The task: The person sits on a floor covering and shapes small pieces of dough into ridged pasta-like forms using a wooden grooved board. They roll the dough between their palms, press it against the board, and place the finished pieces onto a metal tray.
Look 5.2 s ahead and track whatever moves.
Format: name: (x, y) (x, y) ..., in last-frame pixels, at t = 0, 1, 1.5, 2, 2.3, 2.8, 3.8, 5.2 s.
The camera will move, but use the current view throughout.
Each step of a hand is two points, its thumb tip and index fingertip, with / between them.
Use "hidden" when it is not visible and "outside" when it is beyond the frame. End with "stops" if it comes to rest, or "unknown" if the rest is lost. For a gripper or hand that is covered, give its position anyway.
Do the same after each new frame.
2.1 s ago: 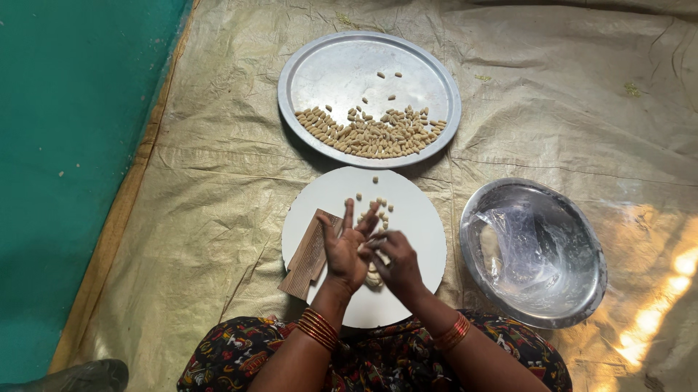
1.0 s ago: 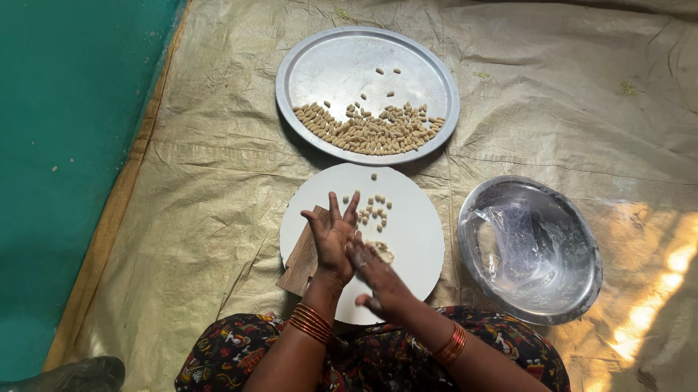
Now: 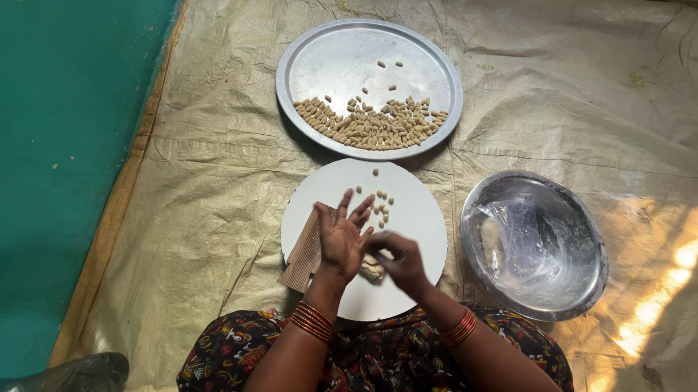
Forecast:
small dough piece: hidden (384, 232) (376, 224) (357, 243) hidden hidden hidden hidden
left hand: (318, 206)/(352, 192) (378, 226)/(382, 223) (372, 223)/(371, 213) (336, 208)/(352, 197) (299, 208)/(333, 187) (298, 212)/(331, 193) (394, 261)/(382, 245) (384, 250)/(383, 240)
right hand: (366, 252)/(362, 245) (389, 232)/(392, 231) (388, 226)/(384, 218) (356, 254)/(355, 245) (356, 296)/(341, 245) (358, 282)/(347, 237) (388, 256)/(383, 251) (398, 233)/(389, 227)

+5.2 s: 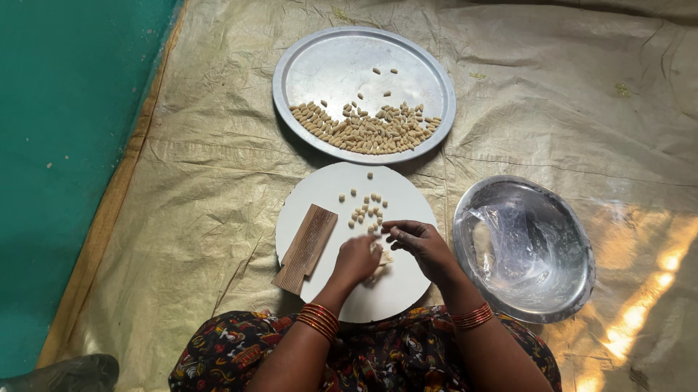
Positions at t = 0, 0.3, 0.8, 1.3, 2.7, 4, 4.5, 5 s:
small dough piece: (385, 230) (379, 233) (360, 216) hidden (350, 243) hidden hidden (374, 226)
left hand: (382, 250)/(380, 241) (355, 212)/(378, 210) (360, 232)/(367, 218) (379, 255)/(379, 252) (310, 208)/(343, 188) (311, 214)/(345, 193) (306, 213)/(339, 195) (334, 206)/(334, 205)
right hand: (396, 233)/(387, 227) (385, 237)/(380, 232) (384, 242)/(383, 237) (387, 252)/(386, 249) (347, 272)/(349, 229) (357, 292)/(351, 233) (358, 274)/(355, 226) (384, 234)/(378, 227)

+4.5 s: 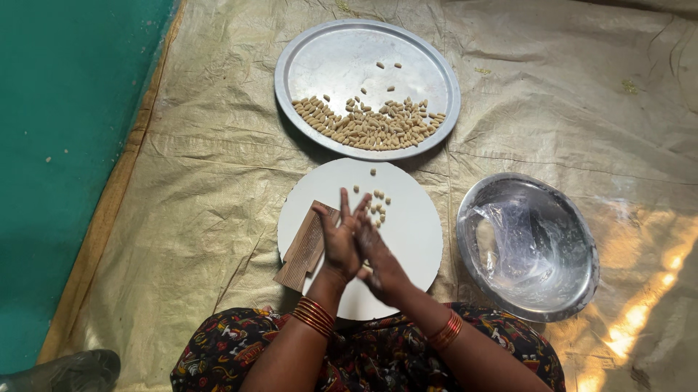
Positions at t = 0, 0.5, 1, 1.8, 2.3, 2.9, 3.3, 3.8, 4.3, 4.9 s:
large dough lump: (375, 262) (375, 262) (377, 265) (377, 276) (384, 270) (376, 274) (386, 270) (376, 274) stops
small dough piece: hidden hidden hidden hidden (410, 215) (389, 225) (402, 215) (393, 218) (384, 220) (390, 234)
left hand: (308, 211)/(341, 192) (335, 203)/(336, 202) (378, 253)/(371, 227) (373, 264)/(375, 263) (382, 264)/(386, 244) (388, 232)/(385, 233) (380, 269)/(379, 267) (382, 240)/(385, 236) (385, 223)/(388, 217) (394, 243)/(394, 237)
right hand: (360, 273)/(357, 224) (385, 232)/(379, 225) (378, 253)/(379, 246) (387, 248)/(382, 247) (409, 213)/(408, 210) (391, 226)/(391, 223) (403, 214)/(402, 212) (401, 217)/(394, 213) (389, 230)/(385, 221) (389, 231)/(393, 232)

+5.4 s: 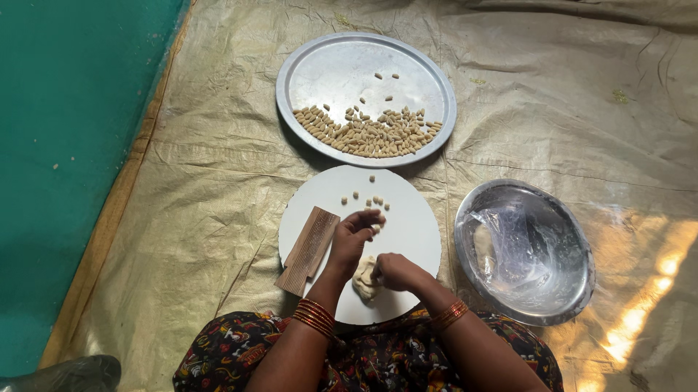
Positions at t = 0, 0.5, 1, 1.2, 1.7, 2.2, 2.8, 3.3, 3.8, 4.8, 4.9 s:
large dough lump: (366, 279) (375, 262) (375, 262) (375, 262) (375, 262) (375, 262) (375, 262) (375, 262) (379, 273) (380, 262) (380, 266)
left hand: (370, 233)/(378, 215) (369, 231)/(367, 197) (303, 204)/(329, 186) (304, 206)/(331, 185) (308, 210)/(338, 191) (299, 208)/(329, 188) (304, 206)/(330, 190) (318, 204)/(331, 198) (384, 288)/(370, 279) (375, 284)/(373, 283) (375, 283)/(370, 280)
right hand: (382, 278)/(375, 277) (374, 243)/(373, 234) (352, 289)/(346, 238) (354, 278)/(350, 228) (359, 279)/(353, 226) (353, 286)/(347, 232) (353, 273)/(340, 244) (386, 231)/(382, 221) (381, 269)/(379, 262) (389, 229)/(388, 224) (399, 225)/(395, 220)

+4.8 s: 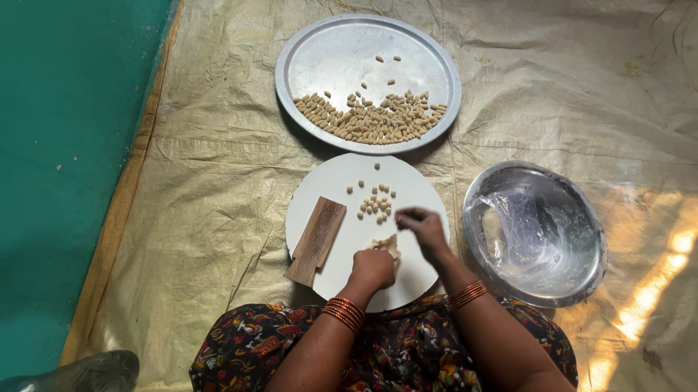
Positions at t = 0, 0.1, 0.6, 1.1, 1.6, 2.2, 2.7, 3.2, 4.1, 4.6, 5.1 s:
large dough lump: (387, 250) (387, 255) (388, 251) (388, 251) (388, 251) (388, 251) (388, 251) (377, 260) (401, 251) (405, 250) (399, 249)
small dough piece: (398, 219) (401, 212) (365, 237) hidden hidden hidden (379, 207) hidden hidden hidden hidden
small dough piece: hidden hidden hidden hidden hidden hidden hidden hidden hidden (411, 207) (361, 233)
left hand: (383, 272)/(381, 271) (383, 272)/(378, 268) (347, 201)/(369, 194) (326, 201)/(352, 180) (312, 197)/(338, 176) (323, 198)/(350, 182) (325, 201)/(334, 195) (356, 205)/(356, 204) (392, 275)/(390, 247) (399, 257)/(395, 249) (333, 197)/(357, 189)
right hand: (396, 217)/(395, 212) (406, 213)/(402, 207) (368, 238)/(369, 235) (366, 264)/(366, 212) (364, 282)/(357, 224) (370, 260)/(361, 214) (382, 229)/(375, 222) (385, 256)/(385, 247) (404, 228)/(400, 222) (412, 206)/(412, 202) (365, 242)/(360, 239)

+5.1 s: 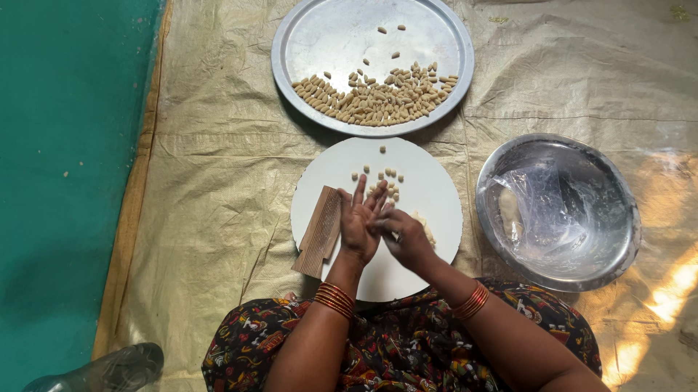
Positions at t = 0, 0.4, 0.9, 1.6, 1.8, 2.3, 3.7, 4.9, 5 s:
small dough piece: (371, 223) (357, 239) hidden hidden hidden hidden (400, 215) (404, 210) (402, 216)
left hand: (337, 190)/(365, 176) (315, 194)/(343, 173) (313, 194)/(355, 167) (306, 199)/(340, 174) (310, 201)/(344, 177) (297, 207)/(336, 178) (294, 325)/(300, 296) (343, 270)/(321, 256) (342, 292)/(322, 284)
right hand: (376, 232)/(371, 229) (357, 256)/(351, 231) (368, 243)/(363, 212) (358, 278)/(351, 223) (361, 265)/(359, 209) (361, 286)/(348, 231) (402, 217)/(397, 211) (402, 216)/(401, 206) (399, 217)/(398, 212)

